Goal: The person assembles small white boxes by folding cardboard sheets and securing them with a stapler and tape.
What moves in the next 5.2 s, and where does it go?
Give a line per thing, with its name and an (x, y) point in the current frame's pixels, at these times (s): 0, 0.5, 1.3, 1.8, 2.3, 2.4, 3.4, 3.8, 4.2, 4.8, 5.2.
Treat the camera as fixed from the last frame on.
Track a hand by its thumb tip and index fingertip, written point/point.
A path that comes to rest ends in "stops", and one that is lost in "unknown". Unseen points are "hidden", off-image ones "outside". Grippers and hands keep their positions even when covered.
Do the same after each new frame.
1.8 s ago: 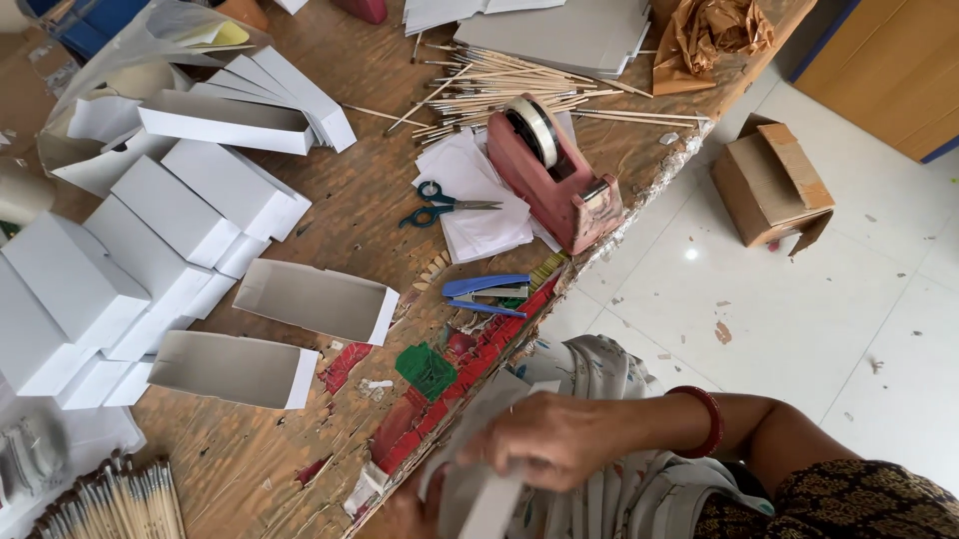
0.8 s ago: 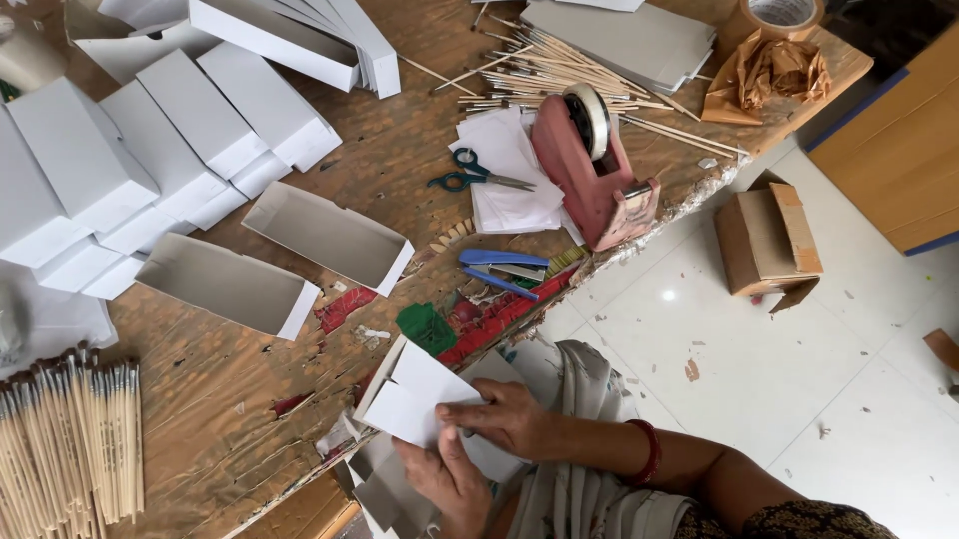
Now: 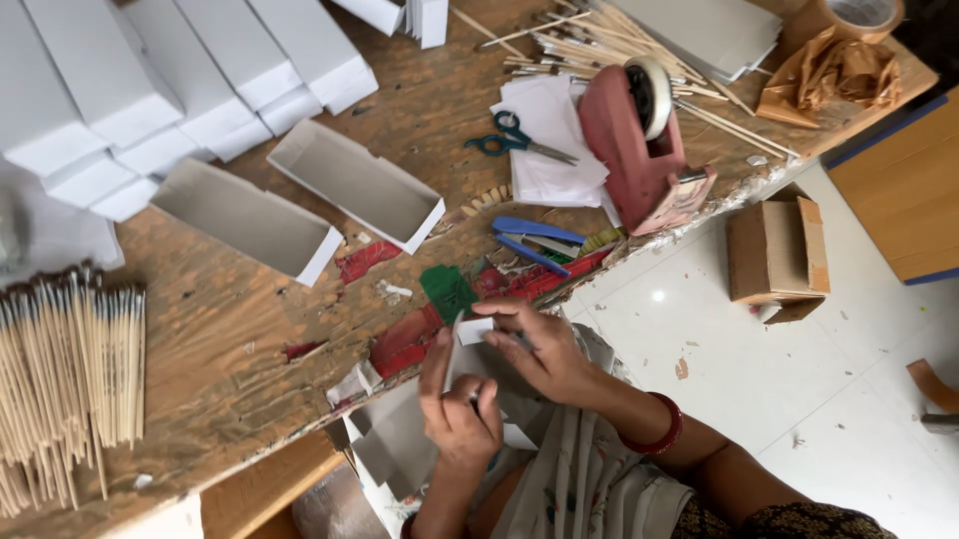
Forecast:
blue stapler: (538, 244) (538, 244) (586, 367) (585, 351) (576, 383) (568, 372) (538, 252) (538, 252) (538, 252) (580, 359) (556, 379)
white cardboard box blank: (482, 374) (484, 378) (511, 360) (514, 363) (514, 361) (511, 352) (477, 389) (496, 366) (496, 358) (515, 352) (509, 366)
left hand: (486, 378)/(470, 373) (482, 384)/(476, 372) (506, 378)/(495, 363) (519, 408)/(501, 345) (530, 393)/(494, 336) (525, 387)/(489, 332) (512, 405)/(456, 377) (505, 380)/(505, 372) (491, 366)/(490, 356) (504, 376)/(499, 357) (501, 385)/(490, 372)
right hand: (495, 340)/(478, 315) (518, 335)/(505, 306) (530, 359)/(553, 332) (519, 339)/(540, 313) (506, 374)/(526, 347) (506, 380)/(519, 347) (497, 382)/(488, 365) (526, 350)/(512, 319) (536, 324)/(529, 289) (541, 372)/(551, 320) (519, 349)/(537, 336)

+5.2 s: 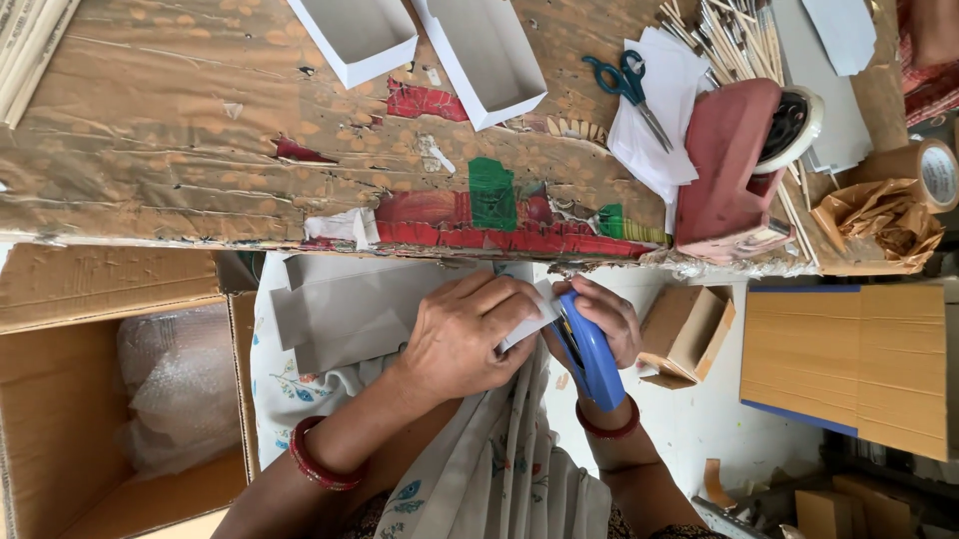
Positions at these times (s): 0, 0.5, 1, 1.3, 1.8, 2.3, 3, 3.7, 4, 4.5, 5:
blue stapler: (589, 349) (602, 329) (587, 344) (635, 206) (635, 196) (635, 196) (635, 196) (635, 196) (635, 196) (635, 196) (622, 199)
white cardboard box blank: (524, 317) (515, 314) (509, 311) (458, 277) outside stops
white cardboard box blank: (352, 311) (352, 311) (352, 311) (352, 311) (429, 328) (447, 326) (515, 301) (535, 306) (526, 316) (549, 324) (575, 313)
left hand: (528, 331)/(531, 312) (524, 355)/(531, 291) (527, 350)/(523, 275) (424, 292)/(378, 235) (446, 326)/(440, 298) (427, 313)/(457, 306) (500, 298)/(479, 277) (549, 326)/(515, 278) (534, 341)/(508, 317) (548, 319)/(556, 305) (564, 322)/(585, 305)
right hand: (544, 304)/(578, 299) (543, 312)/(572, 286) (526, 330)/(558, 293) (620, 236)/(656, 198) (443, 297)/(438, 277) (526, 335)/(544, 308) (590, 319)/(561, 272) (577, 283)/(568, 248) (563, 295)/(555, 272) (572, 317)/(573, 293) (612, 235)/(656, 184)

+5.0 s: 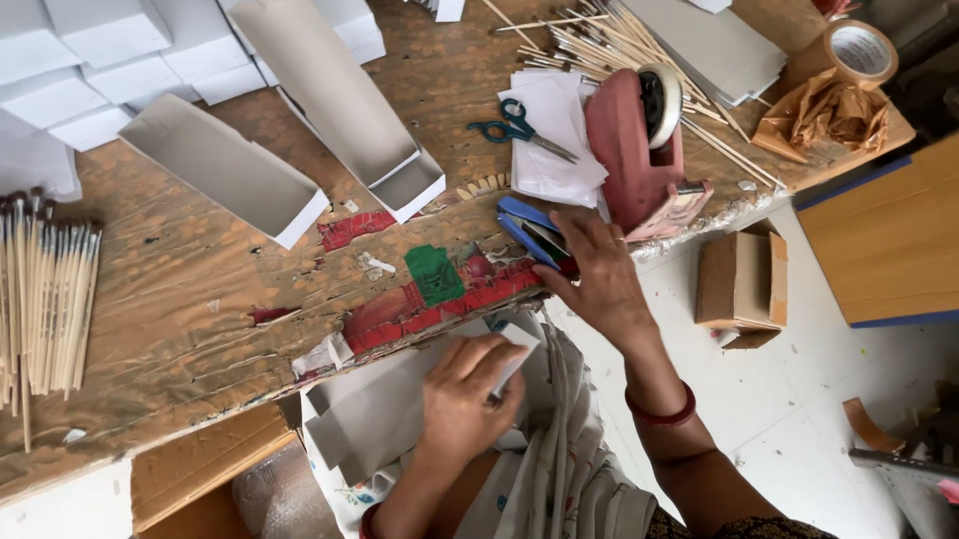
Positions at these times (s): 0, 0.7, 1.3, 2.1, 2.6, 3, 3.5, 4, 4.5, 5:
blue stapler: (536, 234) (604, 365) (587, 357) (566, 303) (539, 229) (539, 229) (539, 229) (546, 220) (540, 378) (541, 351)
white cardboard box blank: (509, 356) (514, 347) (504, 352) (482, 356) (508, 296) (462, 349) (480, 348) (476, 356) (475, 365) (470, 359)
left hand: (509, 364)/(517, 346) (521, 360)/(519, 346) (522, 374)/(516, 341) (482, 378)/(457, 340) (479, 410)/(459, 373) (496, 381)/(456, 345) (494, 357)/(481, 339) (479, 366)/(478, 350) (485, 374)/(482, 362) (485, 396)/(473, 337)
right hand: (539, 268)/(559, 213) (540, 372)/(561, 339) (526, 346)/(543, 323) (515, 348)/(523, 275) (552, 284)/(567, 225) (500, 346)/(492, 330) (510, 340)/(503, 310) (572, 250)/(569, 221) (498, 352)/(518, 332) (501, 346)/(509, 318)

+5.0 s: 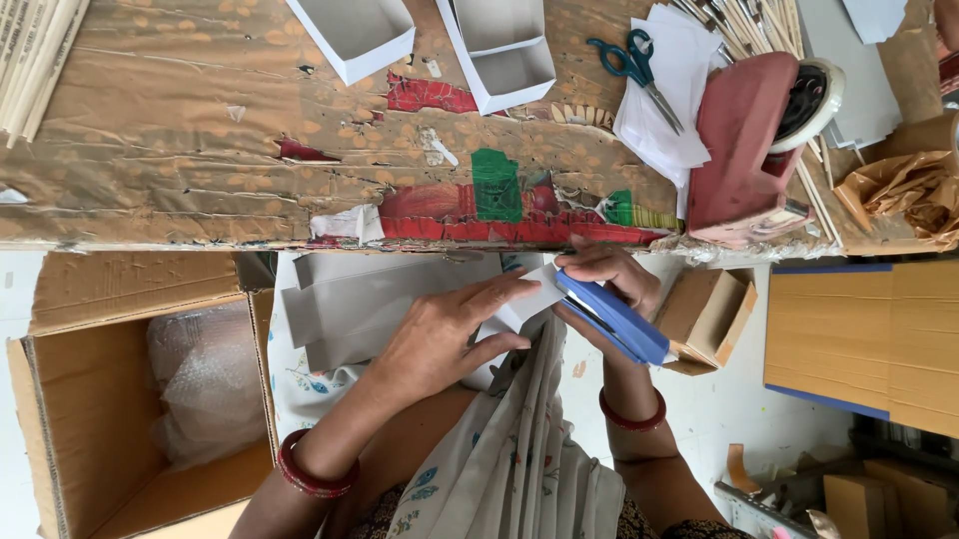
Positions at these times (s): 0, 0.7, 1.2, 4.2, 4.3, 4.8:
blue stapler: (611, 316) (607, 307) (613, 180) stops
white cardboard box blank: (524, 304) (514, 315) outside stops
white cardboard box blank: (360, 310) (360, 310) (413, 311) (490, 306) (500, 306) (491, 308)
left hand: (527, 347)/(532, 282) (534, 342)/(526, 266) (408, 206)/(403, 165) (499, 339)/(518, 325) (502, 315)/(507, 285) (493, 317)/(505, 291)
right hand: (549, 300)/(571, 273) (543, 321)/(561, 281) (472, 306)/(456, 291) (546, 292)/(543, 255) (559, 296)/(555, 260) (618, 210)/(680, 158)

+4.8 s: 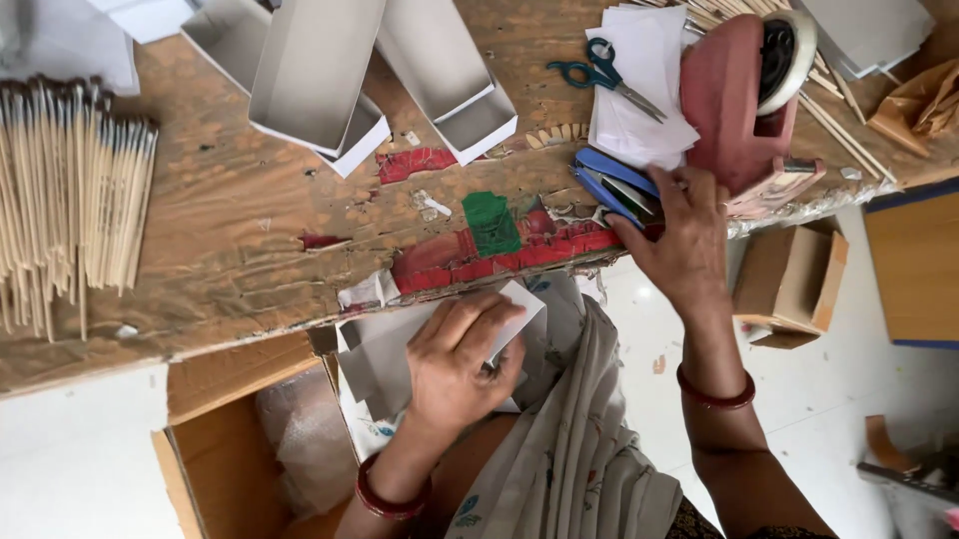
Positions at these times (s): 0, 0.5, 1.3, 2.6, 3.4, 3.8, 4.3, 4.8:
blue stapler: (617, 184) (650, 313) (625, 314) (582, 186) (582, 186) (587, 182) (621, 344) (627, 325)
white cardboard box blank: (509, 322) (535, 307) (519, 318) (519, 284) (522, 306) (552, 303) (547, 312) (534, 319)
left hand: (512, 330)/(516, 308) (531, 322)/(528, 303) (523, 364)/(517, 299) (522, 361)/(504, 307) (526, 309)/(516, 293) (547, 323)/(559, 305) (547, 326)/(546, 311) (547, 348)/(545, 306)
right hand: (618, 210)/(663, 155) (567, 337)/(596, 285) (550, 299)/(572, 270) (533, 266)/(539, 224) (550, 299)/(544, 267) (594, 206)/(626, 157) (559, 335)/(587, 308) (564, 301)/(585, 279)

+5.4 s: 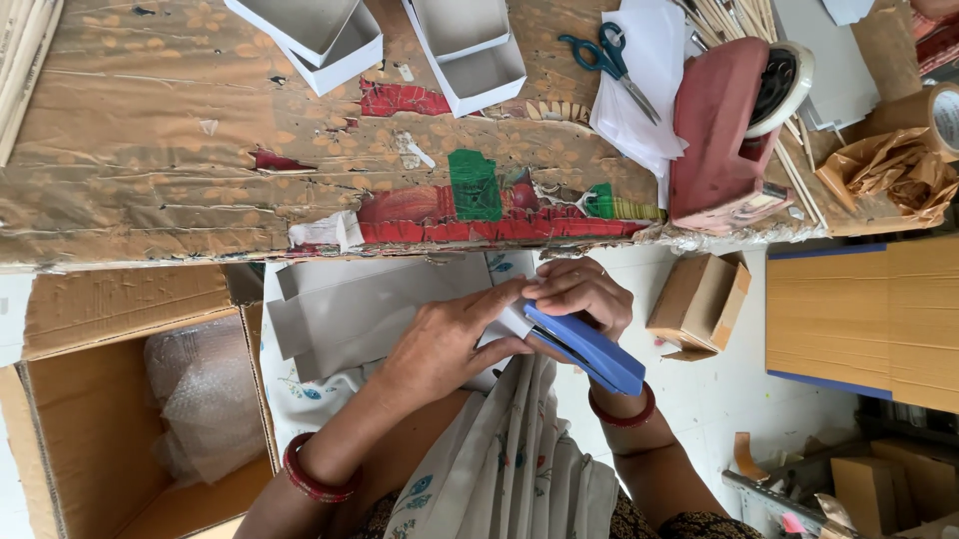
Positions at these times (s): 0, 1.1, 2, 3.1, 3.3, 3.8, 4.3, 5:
blue stapler: (584, 347) (592, 188) (592, 188) (592, 188) (592, 188) (592, 188) (592, 188) (645, 336)
white cardboard box blank: (506, 326) outside stops
white cardboard box blank: (348, 314) (444, 340) (460, 326) (513, 278) (539, 287) (544, 292) (547, 300) (548, 326)
left hand: (528, 354)/(524, 282) (403, 309)/(405, 278) (362, 314)/(368, 288) (469, 300)/(465, 278) (491, 286)/(431, 254) (515, 320)/(478, 294) (512, 301)/(518, 293) (533, 328)/(540, 305)
right hand: (521, 332)/(548, 304) (449, 318)/(450, 308) (528, 363)/(528, 354) (493, 322)/(494, 295) (505, 313)/(532, 257) (546, 283)/(529, 262) (547, 293)/(536, 263) (571, 346)/(612, 305)

